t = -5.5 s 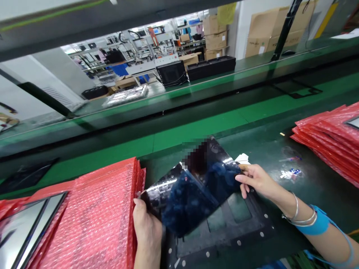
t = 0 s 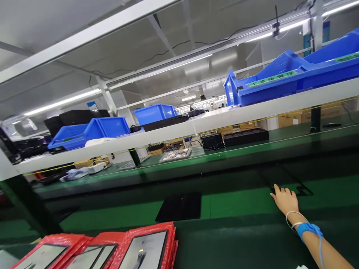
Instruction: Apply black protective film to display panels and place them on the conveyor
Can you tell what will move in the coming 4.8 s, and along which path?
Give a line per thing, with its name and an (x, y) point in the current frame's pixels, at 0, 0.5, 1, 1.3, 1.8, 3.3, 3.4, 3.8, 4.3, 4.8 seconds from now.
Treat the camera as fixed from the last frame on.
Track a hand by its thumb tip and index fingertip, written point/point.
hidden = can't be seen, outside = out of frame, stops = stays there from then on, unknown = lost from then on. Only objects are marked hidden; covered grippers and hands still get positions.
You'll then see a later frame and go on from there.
display panel with glossy black face: (143, 253) (143, 253) (143, 253) outside outside hidden outside outside outside outside
thin black bezel frame: (285, 179) (261, 201) outside outside outside outside outside hidden hidden hidden
red bubble wrap bag: (147, 248) (147, 248) (147, 248) (147, 248) outside hidden outside outside stops
right hand: (276, 191)/(276, 187) (287, 217)/(271, 203) outside outside outside unknown

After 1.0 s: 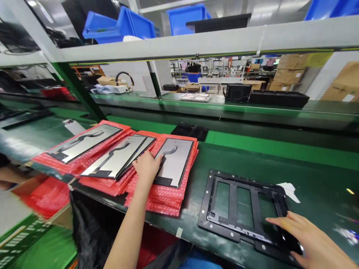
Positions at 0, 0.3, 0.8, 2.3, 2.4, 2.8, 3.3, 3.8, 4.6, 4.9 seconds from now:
display panel with glossy black face: (171, 161) (172, 161) (165, 158) hidden (271, 183) (263, 206) (267, 217) (262, 214) (259, 211) (247, 208)
red bubble wrap bag: (167, 173) (167, 173) (166, 186) hidden (148, 252) (150, 235) stops
left hand: (162, 156)/(151, 157) (161, 154)/(154, 159) (151, 153)/(145, 151) unknown
right hand: (293, 255)/(268, 223) (284, 247)/(263, 219) (270, 223)/(256, 207) unknown

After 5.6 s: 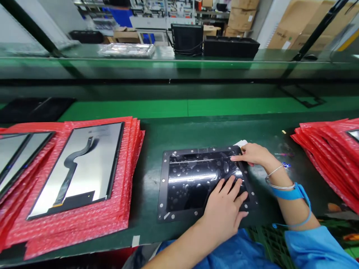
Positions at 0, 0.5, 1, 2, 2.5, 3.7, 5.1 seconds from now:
display panel with glossy black face: (203, 179) (204, 175) (197, 177) (191, 108) (199, 107) (168, 107) (168, 107)
thin black bezel frame: (302, 96) (302, 96) (302, 96) (302, 96) (302, 96) (261, 90) (203, 196)
left hand: (249, 213)/(247, 195) (212, 164)/(205, 151) (172, 151)/(166, 145) (141, 143)/(146, 138) (188, 149)/(191, 140) (152, 136)/(142, 135) (77, 181)/(47, 175)
right hand: (232, 158)/(246, 160) (234, 154)/(245, 159) (239, 159)/(241, 163) (207, 105)/(209, 110) (197, 102)/(192, 96) (254, 106)/(262, 98) (242, 205)/(228, 200)

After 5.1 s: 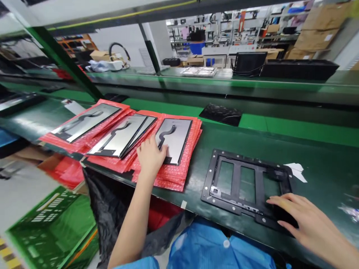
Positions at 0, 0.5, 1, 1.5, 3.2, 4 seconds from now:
display panel with glossy black face: (170, 140) (169, 141) (158, 138) (124, 152) (280, 191) (263, 194)
red bubble wrap bag: (167, 152) (167, 152) (159, 166) (149, 177) (157, 212) (156, 208)
left hand: (164, 147)/(153, 138) (166, 139)/(152, 136) (149, 136)/(138, 138) (112, 157)/(109, 152) (167, 227)/(164, 228) (217, 184)/(214, 164)
right hand: (288, 218)/(272, 205) (282, 218)/(269, 202) (271, 203)/(259, 194) (252, 197)/(240, 188) (301, 196)/(312, 194) (283, 188)/(289, 180)

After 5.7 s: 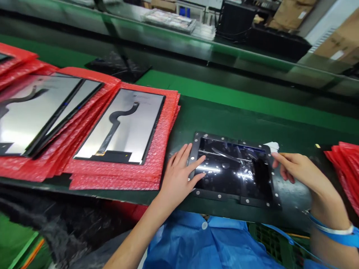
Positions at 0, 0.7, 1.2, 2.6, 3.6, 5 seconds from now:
display panel with glossy black face: (234, 169) (233, 163) (236, 167) (252, 138) (235, 90) (239, 89)
left hand: (201, 173)/(203, 158) (265, 201)/(263, 185) (243, 151)/(236, 141) (218, 128)/(208, 128) (203, 127)/(203, 128) (99, 124)/(87, 126)

